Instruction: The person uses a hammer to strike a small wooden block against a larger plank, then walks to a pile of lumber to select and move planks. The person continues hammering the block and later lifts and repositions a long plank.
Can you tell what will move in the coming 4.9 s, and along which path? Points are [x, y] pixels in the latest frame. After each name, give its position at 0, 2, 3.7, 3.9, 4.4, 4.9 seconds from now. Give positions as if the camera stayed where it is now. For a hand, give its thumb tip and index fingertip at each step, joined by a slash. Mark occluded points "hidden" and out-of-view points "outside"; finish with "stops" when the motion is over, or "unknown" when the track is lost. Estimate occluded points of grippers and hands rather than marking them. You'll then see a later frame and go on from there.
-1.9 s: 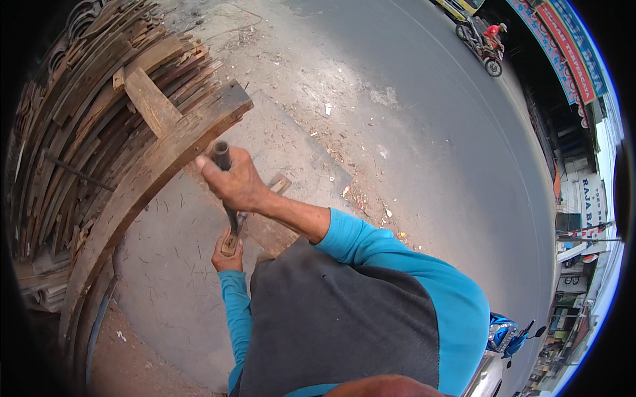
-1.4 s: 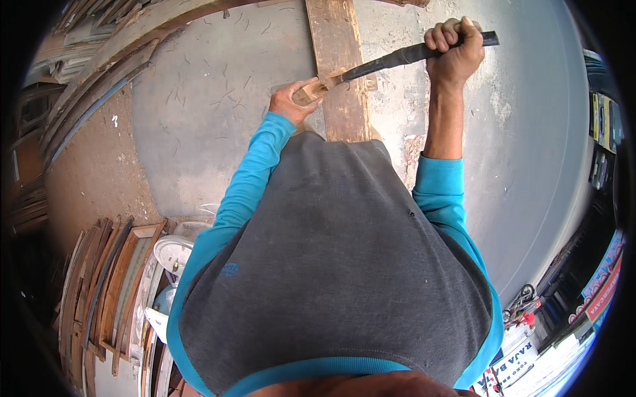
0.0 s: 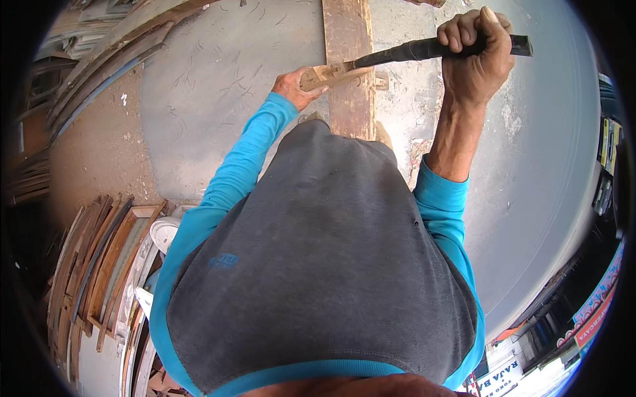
claw hammer with black handle: [407, 52] [379, 25] [343, 34] [340, 29] [340, 23] [293, 27]
small wooden block: [333, 76] [342, 65] [349, 68] [347, 66] [346, 61] [333, 48]
left hand: [324, 90]/[317, 72] [317, 37]/[312, 34] [312, 21]/[320, 22] [310, 18]/[321, 21] [345, 51]/[317, 51] [355, 64]/[319, 51]
right hand: [493, 19]/[484, 35] outside outside/[429, 9] outside/[424, 5] outside/[396, 0] [307, 2]/[329, 14]

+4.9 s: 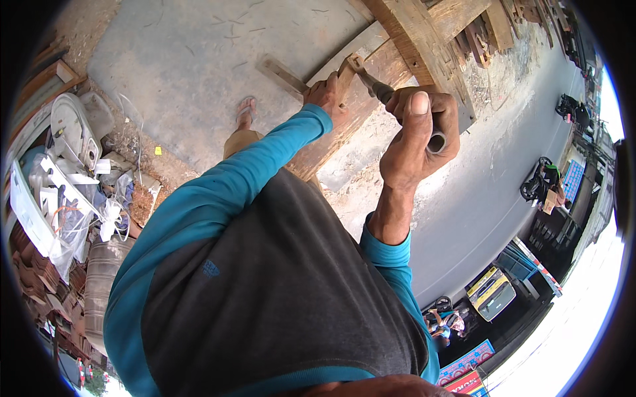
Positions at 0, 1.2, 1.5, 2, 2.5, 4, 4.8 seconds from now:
claw hammer with black handle: [383, 92] [399, 119] [406, 121] [363, 125] [347, 117] [403, 138] [389, 172]
small wooden block: [343, 83] [310, 101] [311, 101] [317, 105] [318, 105] [331, 118] [308, 112]
left hand: [346, 111]/[330, 75] [285, 117]/[317, 97] [287, 120]/[319, 91] [308, 126]/[322, 90] [308, 129]/[320, 87] [323, 101]/[347, 83] [301, 119]/[311, 101]
right hand: [422, 100]/[415, 116] [471, 109]/[465, 114] [495, 120]/[480, 125] [401, 94]/[389, 127] [368, 70]/[373, 102] [492, 171]/[464, 176] [475, 226]/[450, 227]

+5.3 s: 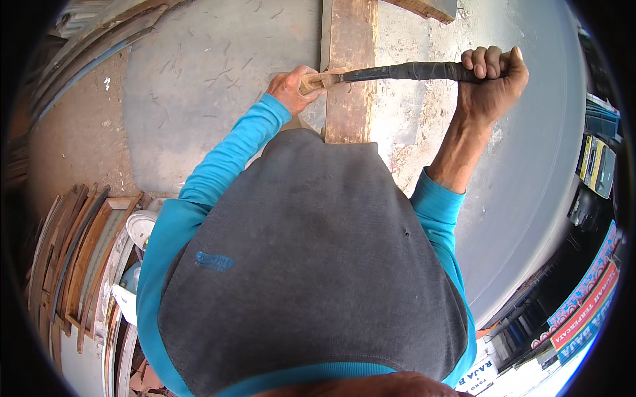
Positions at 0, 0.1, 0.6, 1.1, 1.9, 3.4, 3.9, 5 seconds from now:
claw hammer with black handle: [409, 70] [403, 71] [419, 69] [413, 69] [430, 84] [397, 87] [384, 62] [351, 90]
small wooden block: [318, 81] [322, 85] [332, 83] [314, 84] [310, 82] [337, 92] [352, 87] [346, 99]
left hand: [323, 91]/[315, 75] [322, 95]/[313, 78] [329, 92]/[320, 75] [315, 96]/[308, 79] [289, 95]/[284, 88] [339, 101]/[316, 94] [349, 120]/[333, 116] [331, 108]/[326, 78]
right hand: [520, 54]/[505, 75] [521, 43]/[503, 67] [516, 60]/[506, 78] [494, 54]/[489, 67] [465, 89]/[453, 98] [428, 45]/[418, 62] outside/[414, 25] [398, 52]/[388, 66]

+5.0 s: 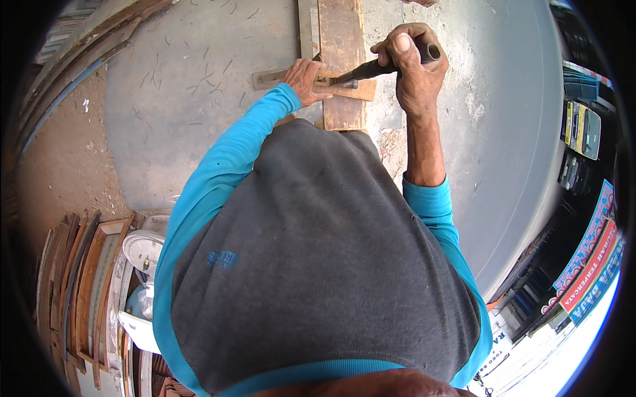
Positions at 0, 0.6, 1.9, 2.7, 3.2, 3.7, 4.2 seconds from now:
claw hammer with black handle: [370, 69] [344, 57] [398, 73] [402, 67] [376, 111] [365, 123] [350, 108]
small wooden block: [340, 87] hidden [295, 82] [282, 65] [312, 76] [315, 71] [323, 67]
left hand: [326, 98]/[317, 69] [308, 95]/[295, 72] [283, 105]/[272, 86] [264, 80]/[298, 97] [294, 86]/[310, 100] [291, 72]/[301, 82] [302, 71]/[305, 83]
right hand: [413, 34]/[400, 47] [333, 27]/[344, 55] [471, 63]/[465, 73] [452, 56]/[432, 57] [388, 152]/[383, 126] [364, 138]/[377, 129] [348, 124]/[356, 131]

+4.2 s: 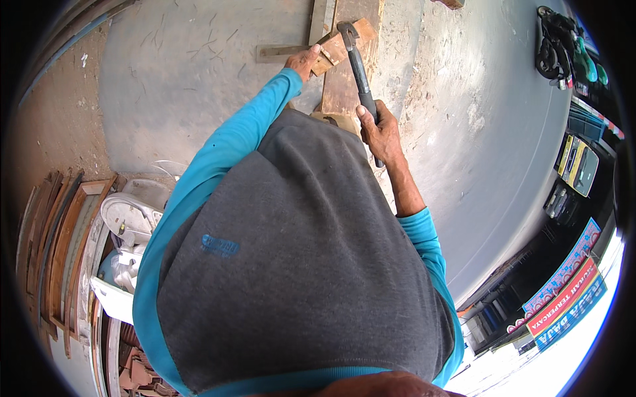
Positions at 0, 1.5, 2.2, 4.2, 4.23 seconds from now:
left hand: [318, 46]/[317, 60] [320, 51]/[316, 64] [305, 48]/[305, 61] [341, 59]/[315, 49] [341, 59]/[314, 51]

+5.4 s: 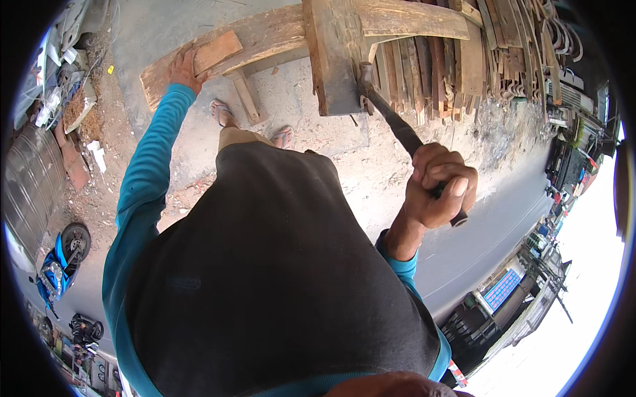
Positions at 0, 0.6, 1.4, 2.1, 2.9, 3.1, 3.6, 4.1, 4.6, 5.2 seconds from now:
claw hammer with black handle: [402, 129] [409, 65] [400, 109] [393, 26] [388, 29] [387, 37] [375, 26] [400, 23] [425, 48] [432, 38]
small wooden block: [211, 55] [209, 52] [208, 55] [209, 51] [211, 52] [210, 58] [210, 58] [210, 58] [244, 43] [344, 60]
left hand: [211, 70]/[199, 47] [217, 79]/[206, 51] [212, 71]/[199, 47] [212, 68]/[201, 43] [211, 72]/[201, 47] [219, 67]/[199, 43] [356, 113]/[353, 93] [328, 87]/[323, 70] [242, 68]/[224, 42] [343, 83]/[338, 52]
right hand: [477, 142]/[449, 148] [482, 19]/[462, 46] [495, 113]/[465, 133] outside outside outside outside outside outside/[492, 14] outside

